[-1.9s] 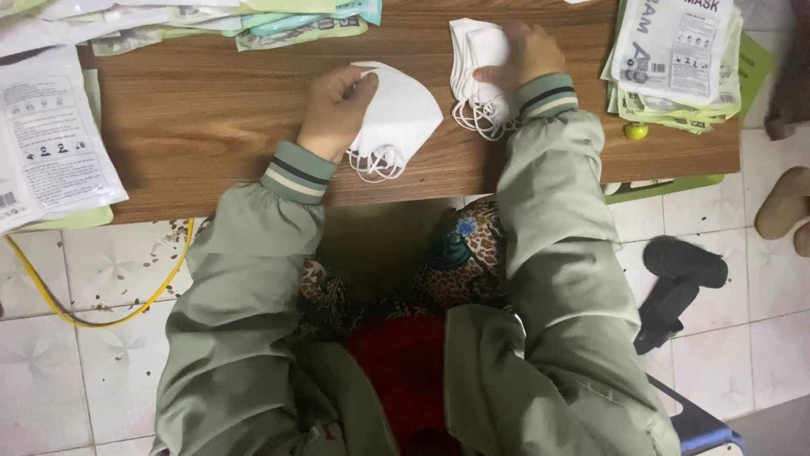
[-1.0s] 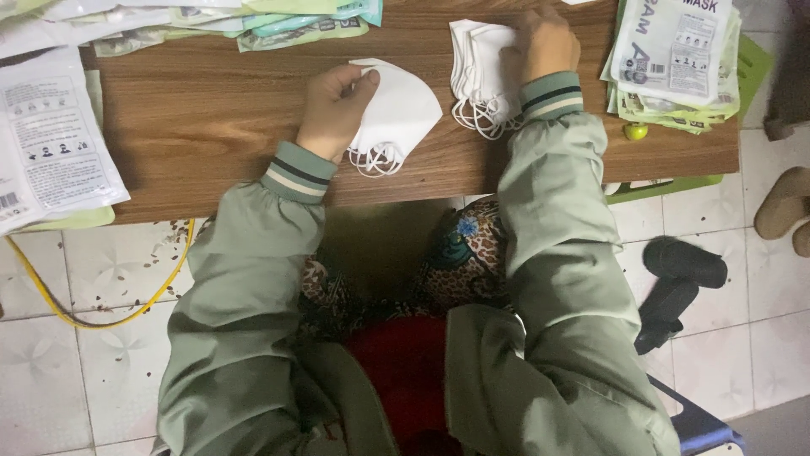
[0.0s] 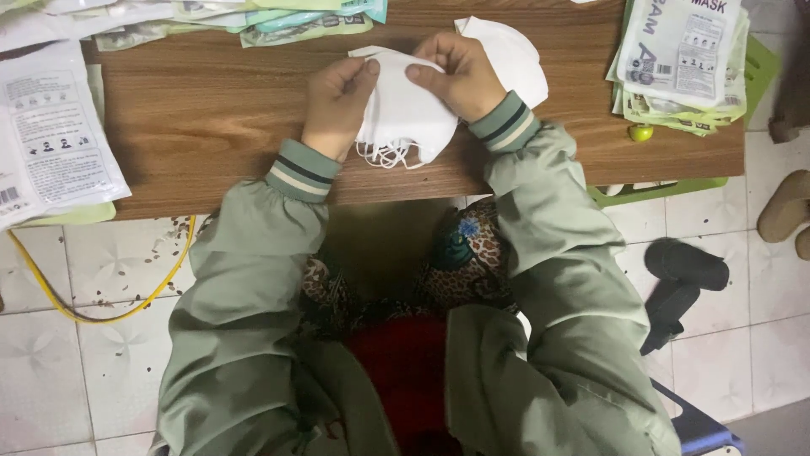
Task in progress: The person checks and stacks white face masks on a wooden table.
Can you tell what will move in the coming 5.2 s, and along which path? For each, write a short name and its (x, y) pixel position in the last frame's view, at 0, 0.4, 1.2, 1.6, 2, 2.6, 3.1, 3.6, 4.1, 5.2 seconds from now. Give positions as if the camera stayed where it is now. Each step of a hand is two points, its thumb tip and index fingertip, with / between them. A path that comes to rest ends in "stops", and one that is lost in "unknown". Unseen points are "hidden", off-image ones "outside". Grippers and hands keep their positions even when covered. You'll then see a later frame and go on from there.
white face mask: (413, 106) (402, 99) (402, 100) (397, 101) (385, 94) hidden hidden hidden hidden hidden
white face mask: (511, 58) (511, 58) (480, 63) (477, 49) (451, 75) (405, 105) (399, 99) stops
left hand: (374, 71)/(378, 65) (372, 71)/(376, 65) (374, 71)/(378, 67) (374, 74)/(376, 69) (366, 69)/(371, 62) (376, 71)/(380, 65) (369, 73)/(374, 67) (366, 76)/(367, 52) (368, 89)/(379, 66) (374, 76)/(384, 66)
right hand: (410, 74)/(415, 67) (436, 46)/(438, 41) (487, 67)/(502, 27) (499, 39)/(501, 23) (459, 57)/(462, 44) (407, 90)/(406, 75) (492, 158)/(489, 151) (528, 27)/(541, 5) (500, 78)/(510, 35) (506, 32)/(505, 18)

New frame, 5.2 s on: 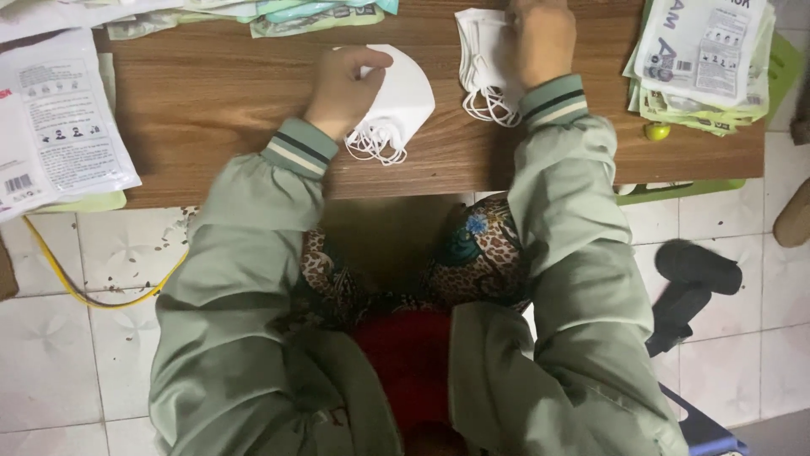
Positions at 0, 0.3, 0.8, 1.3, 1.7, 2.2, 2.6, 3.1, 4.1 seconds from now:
stack of white face masks: (395, 119) (390, 117) (376, 131) (394, 126) (395, 127) (394, 129) (396, 128) (393, 131) (384, 143)
white face mask: (499, 53) (472, 67) (414, 109) (402, 99) (403, 100) (399, 102) (395, 102) (382, 102) hidden
white face mask: hidden hidden (488, 51) (488, 51) (488, 51) (482, 69) (466, 67) (408, 95) (393, 118)
left hand: (378, 72)/(389, 63) (381, 63)/(385, 59) (396, 71)/(395, 71) (390, 68)/(390, 70) (389, 70)/(390, 80) (390, 72)/(391, 78) (391, 71)/(392, 80) (397, 77)/(398, 71) (401, 82)/(404, 86)
right hand: (513, 30)/(512, 16) (485, 34)/(492, 24) (414, 75)/(416, 64) (488, 60)/(508, 17) (488, 62)/(519, 13) (499, 65)/(514, 37) (507, 39)/(515, 21) (437, 79)/(438, 66) (406, 96)/(414, 78)

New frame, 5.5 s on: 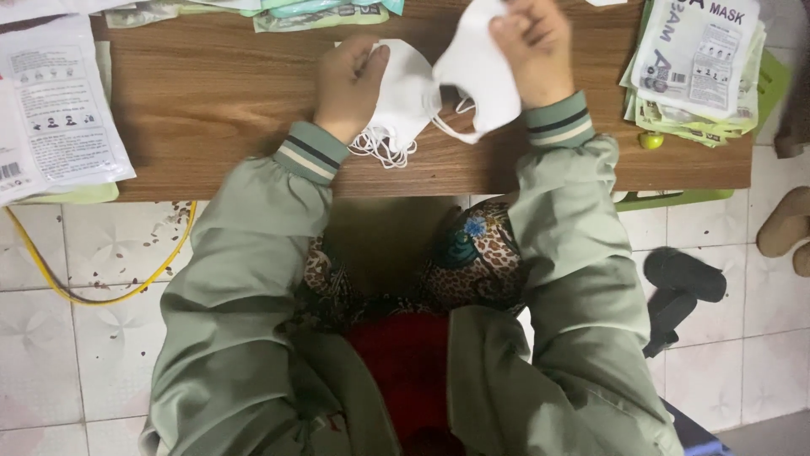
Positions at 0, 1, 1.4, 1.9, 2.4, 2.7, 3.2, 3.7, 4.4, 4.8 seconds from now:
white face mask: (481, 68) (409, 90) (417, 86) (415, 85) (404, 80) (400, 72) hidden hidden hidden hidden
white face mask: hidden (519, 58) (519, 58) (488, 62) (484, 69) (457, 106) (432, 121) (418, 99) (406, 95) (410, 80)
left hand: (383, 52)/(385, 45) (387, 56)/(392, 34) (385, 74)/(392, 13) (383, 65)/(398, 58) (378, 66)/(390, 53) (384, 55)/(386, 49) (411, 76)/(405, 85) (395, 65)/(393, 62) (388, 63)/(383, 72) (379, 53)/(383, 53)
right hand: (494, 24)/(503, 13) (419, 79)/(418, 61) (442, 60)/(441, 50) (481, 69)/(502, 29) (495, 35)/(498, 29) (446, 75)/(448, 63) (419, 73)/(423, 61) (489, 63)/(514, 13) (504, 63)/(514, 28) (513, 20)/(519, 14)

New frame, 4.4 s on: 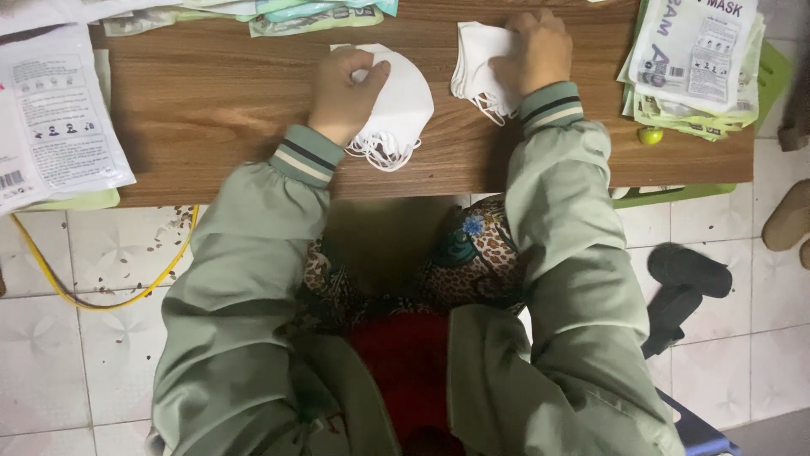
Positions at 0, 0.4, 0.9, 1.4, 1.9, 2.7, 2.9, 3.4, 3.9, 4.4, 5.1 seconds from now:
white face mask: (486, 58) (480, 51) (423, 92) (412, 86) (416, 83) (393, 76) hidden hidden hidden hidden hidden
white face mask: hidden hidden (521, 58) (521, 58) (483, 56) (447, 75) (424, 93) (413, 87) (409, 84) (413, 91) (412, 100)
left hand: (383, 66)/(379, 75) (374, 56)/(378, 56) (382, 59)/(388, 56) (381, 60)/(388, 58) (379, 57)/(387, 57) (379, 56)/(385, 50) (386, 61)/(389, 57) (386, 63)/(389, 70) (375, 72)/(370, 15) (379, 77)/(394, 66) (382, 84)/(399, 75)
right hand: (501, 62)/(509, 27) (506, 20)/(512, 13) (438, 60)/(443, 53) (461, 42)/(462, 36) (487, 71)/(502, 22) (461, 45)/(464, 35) (432, 64)/(436, 59) (456, 49)/(455, 43) (493, 72)/(500, 28) (484, 71)/(502, 32) (485, 73)/(497, 43)

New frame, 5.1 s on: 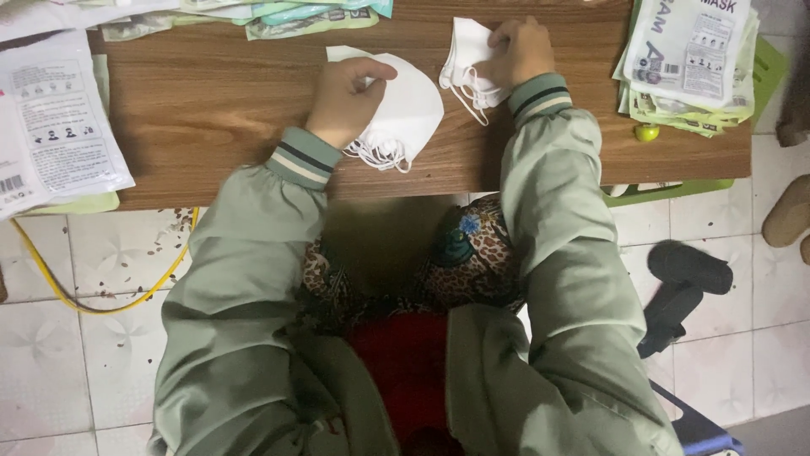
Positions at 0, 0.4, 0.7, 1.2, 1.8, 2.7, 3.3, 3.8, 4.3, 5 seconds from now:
stack of white face masks: (397, 129) (395, 130) (395, 132) (397, 131) (395, 131) (381, 136) (394, 130) (395, 131) (397, 128) (380, 135)
white face mask: (476, 53) (475, 54) (474, 54) (473, 53) (478, 52) (421, 107) (404, 104) (402, 102) (399, 80) hidden
white face mask: hidden hidden hidden hidden hidden (485, 37) (477, 58) (476, 63) (484, 40) (416, 95)
left hand: (378, 86)/(394, 76) (379, 88)/(393, 79) (379, 90)/(393, 82) (376, 89)/(390, 81) (376, 89)/(388, 81) (392, 72)/(392, 72) (380, 77)/(382, 80) (377, 74)/(373, 77) (368, 56)/(371, 52) (383, 61)/(390, 55)
right hand: (482, 73)/(493, 43) (481, 75)/(496, 34) (480, 74)/(489, 49) (484, 70)/(490, 35) (492, 60)/(494, 42) (419, 91)/(416, 78) (483, 55)/(502, 30) (484, 64)/(493, 45) (495, 31)/outside (422, 81)/(423, 70)

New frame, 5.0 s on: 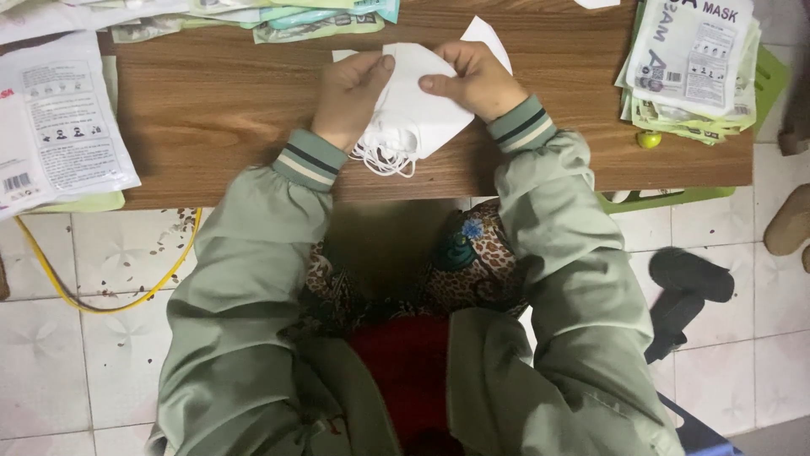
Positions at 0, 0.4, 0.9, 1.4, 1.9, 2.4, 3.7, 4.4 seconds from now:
stack of white face masks: (385, 137) (385, 140) (400, 134) (400, 134) (400, 134) (400, 134) (428, 104) (498, 69)
white face mask: (420, 99) (418, 107) (410, 79) (409, 75) (399, 73) (386, 62) hidden hidden
white face mask: (489, 41) (489, 41) (489, 41) (479, 68) (491, 45) (426, 90) (369, 38) (377, 54)
left hand: (388, 65)/(395, 60) (393, 73)/(401, 63) (372, 54)/(383, 50) (370, 52)/(380, 43) (366, 50)/(374, 41) (384, 62)/(394, 58) (310, 13)/(324, 12) (335, 29)/(341, 15)
right hand: (426, 86)/(428, 75) (416, 91)/(418, 79) (481, 44)/(486, 42) (488, 70)/(498, 48) (510, 32)/outside (433, 77)/(441, 69) (382, 141)/(394, 121) (501, 70)/(521, 18)

